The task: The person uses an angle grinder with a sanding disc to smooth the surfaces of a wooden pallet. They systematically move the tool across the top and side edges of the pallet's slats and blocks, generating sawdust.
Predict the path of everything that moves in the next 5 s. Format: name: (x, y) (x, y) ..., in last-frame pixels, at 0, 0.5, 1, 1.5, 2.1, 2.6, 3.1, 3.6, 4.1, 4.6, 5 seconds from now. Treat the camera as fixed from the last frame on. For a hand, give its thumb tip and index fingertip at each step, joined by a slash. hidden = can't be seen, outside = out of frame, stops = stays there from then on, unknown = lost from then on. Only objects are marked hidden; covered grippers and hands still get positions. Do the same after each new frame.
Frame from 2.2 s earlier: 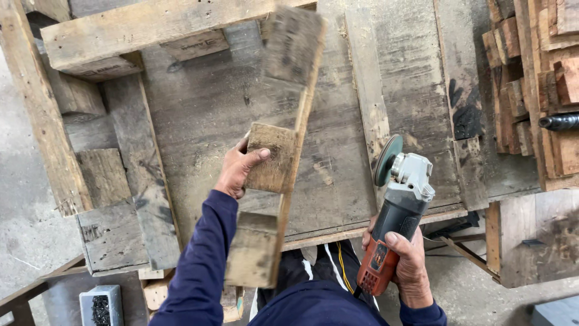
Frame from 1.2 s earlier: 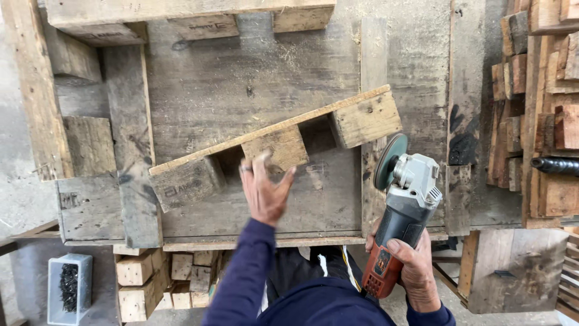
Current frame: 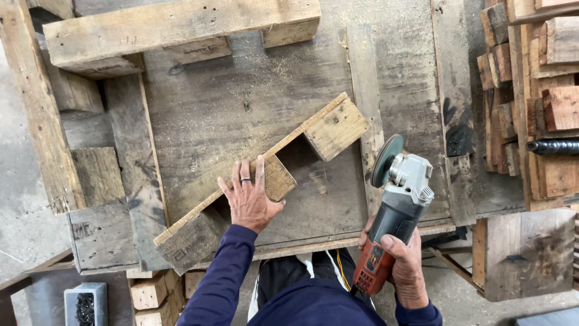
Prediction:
red and grey angle grinder: (394, 220) (399, 220) (347, 221) (266, 254) (210, 281) (216, 264) (220, 280) (215, 263) (207, 275) (202, 264) (207, 265)
pallet slat with three wooden blocks: (266, 176) (270, 172) (245, 180) stops
left hand: (284, 205)/(258, 158) (296, 195)/(267, 147) (342, 248)/(334, 222) (278, 263)/(273, 246) (215, 285)/(223, 278) (214, 267)/(220, 262) (223, 282)/(230, 275) (218, 267)/(226, 267) (204, 278)/(213, 271) (199, 272)/(209, 269) (206, 273)/(214, 268)
right hand: (385, 239)/(373, 223) (388, 238)/(379, 220) (340, 242)/(345, 204) (293, 291)/(278, 230) outside/(238, 268) (232, 308)/(250, 254) (230, 322)/(249, 267) (228, 310)/(247, 258) (225, 311)/(242, 259) stops

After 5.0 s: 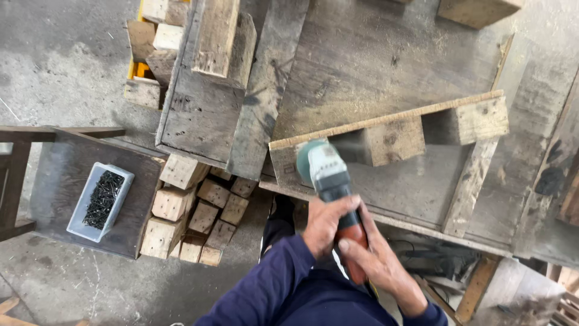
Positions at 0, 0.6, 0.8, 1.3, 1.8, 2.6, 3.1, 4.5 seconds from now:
red and grey angle grinder: (337, 198) (315, 201) (320, 219) (321, 199) (313, 207) (355, 192) (321, 199) (324, 221)
left hand: (353, 202)/(351, 203) (328, 199)/(330, 200) (336, 215)/(335, 210) (332, 198)/(333, 199) (324, 205)/(328, 203) (370, 192)/(369, 187) (333, 195)/(337, 194) (337, 223)/(338, 214)
right hand: (346, 245)/(359, 206) (330, 250)/(339, 203) (333, 259)/(340, 212) (332, 247)/(341, 202) (328, 247)/(336, 198) (358, 233)/(376, 192) (329, 240)/(341, 191) (337, 265)/(343, 212)

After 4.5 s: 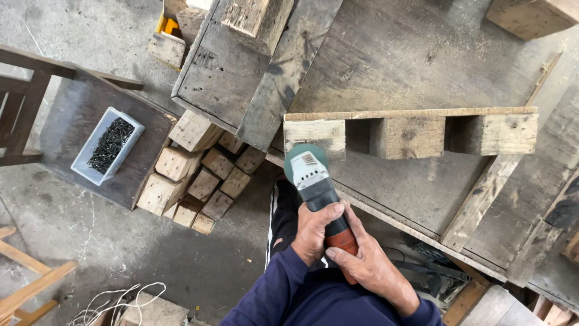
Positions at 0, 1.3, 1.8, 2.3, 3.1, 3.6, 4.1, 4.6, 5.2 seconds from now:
red and grey angle grinder: (325, 205) (355, 212) (370, 213) (352, 211) (342, 208) (340, 210) (346, 198) (350, 206) (334, 202)
left hand: (338, 207)/(340, 201) (371, 212)/(368, 206) (387, 215)/(382, 208) (367, 211)/(365, 205) (358, 206)/(357, 205) (357, 209)/(353, 203) (360, 199)/(360, 200) (368, 206)/(368, 203) (349, 198)/(351, 198)
right hand: (330, 250)/(345, 202) (361, 254)/(373, 209) (373, 254)/(388, 209) (358, 253)/(370, 209) (351, 252)/(364, 208) (350, 252)/(365, 210) (354, 249)/(370, 211) (356, 246)/(372, 208) (344, 242)/(356, 200)

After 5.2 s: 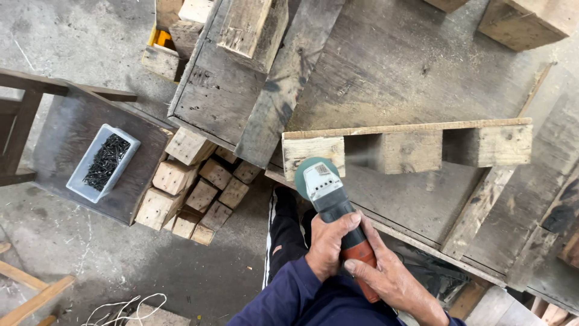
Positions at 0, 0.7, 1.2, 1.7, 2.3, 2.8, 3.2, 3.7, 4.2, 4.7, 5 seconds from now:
red and grey angle grinder: (339, 218) (324, 202) (325, 224) (324, 215) (329, 222) (336, 213) (356, 210) (357, 228) (360, 240) (325, 232) (355, 230)
left hand: (355, 216)/(357, 214) (338, 199)/(339, 200) (339, 220)/(341, 216) (339, 215)/(343, 212) (344, 220)/(345, 214) (351, 214)/(352, 210) (373, 210)/(371, 207) (377, 230)/(375, 227) (379, 247)/(375, 236) (339, 231)/(335, 222) (372, 230)/(369, 222)
right hand: (350, 260)/(360, 214) (336, 247)/(346, 200) (338, 265)/(346, 215) (339, 262)/(349, 212) (341, 263)/(352, 213) (346, 261)/(360, 215) (360, 256)/(377, 214) (361, 272)/(375, 228) (358, 284)/(377, 236) (337, 280)/(344, 221) (364, 274)/(372, 221)

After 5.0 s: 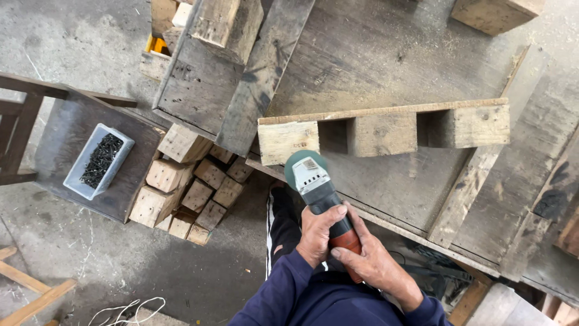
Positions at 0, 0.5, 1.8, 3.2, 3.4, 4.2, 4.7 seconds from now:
red and grey angle grinder: (327, 210) (335, 183) (323, 193) (328, 212) (331, 198) (312, 211) (340, 209)
left hand: (340, 208)/(341, 203) (350, 178)/(348, 176) (334, 193)/(338, 193) (344, 208)/(342, 204) (344, 199)/(345, 198) (324, 209)/(324, 204) (354, 209)/(353, 203)
right hand: (335, 251)/(345, 203) (340, 222)/(355, 182) (327, 237)/(345, 196) (333, 249)/(349, 209) (335, 243)/(351, 203) (321, 250)/(330, 202) (345, 248)/(360, 205)

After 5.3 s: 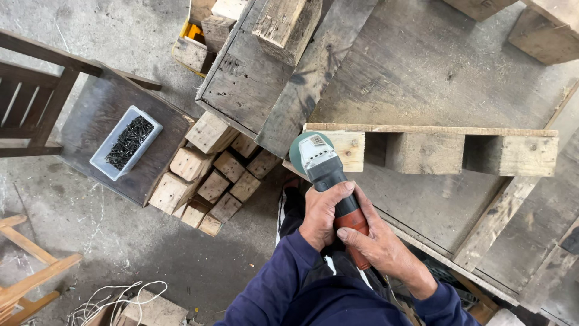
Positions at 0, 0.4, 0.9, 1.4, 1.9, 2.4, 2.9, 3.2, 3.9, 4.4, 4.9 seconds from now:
red and grey angle grinder: (333, 188) (332, 209) (349, 211) (351, 194) (371, 189) (407, 204) (416, 190) (418, 212) (433, 200) (435, 204) (442, 192)
left hand: (347, 186)/(348, 184) (347, 206)/(344, 202) (365, 207)/(362, 204) (366, 194)/(367, 195) (386, 192)/(382, 189) (428, 204)/(422, 202) (435, 195)/(426, 191) (439, 212)/(432, 211) (458, 202)/(447, 197) (459, 206)/(451, 204) (468, 194)/(458, 193)
right hand: (342, 232)/(354, 188) (343, 250)/(352, 206) (360, 252)/(366, 205) (359, 243)/(372, 193) (362, 236)/(390, 196) (402, 245)/(423, 212) (421, 236)/(429, 199) (423, 252)/(431, 213) (437, 240)/(446, 204) (438, 242)/(451, 207) (440, 235)/(450, 205)

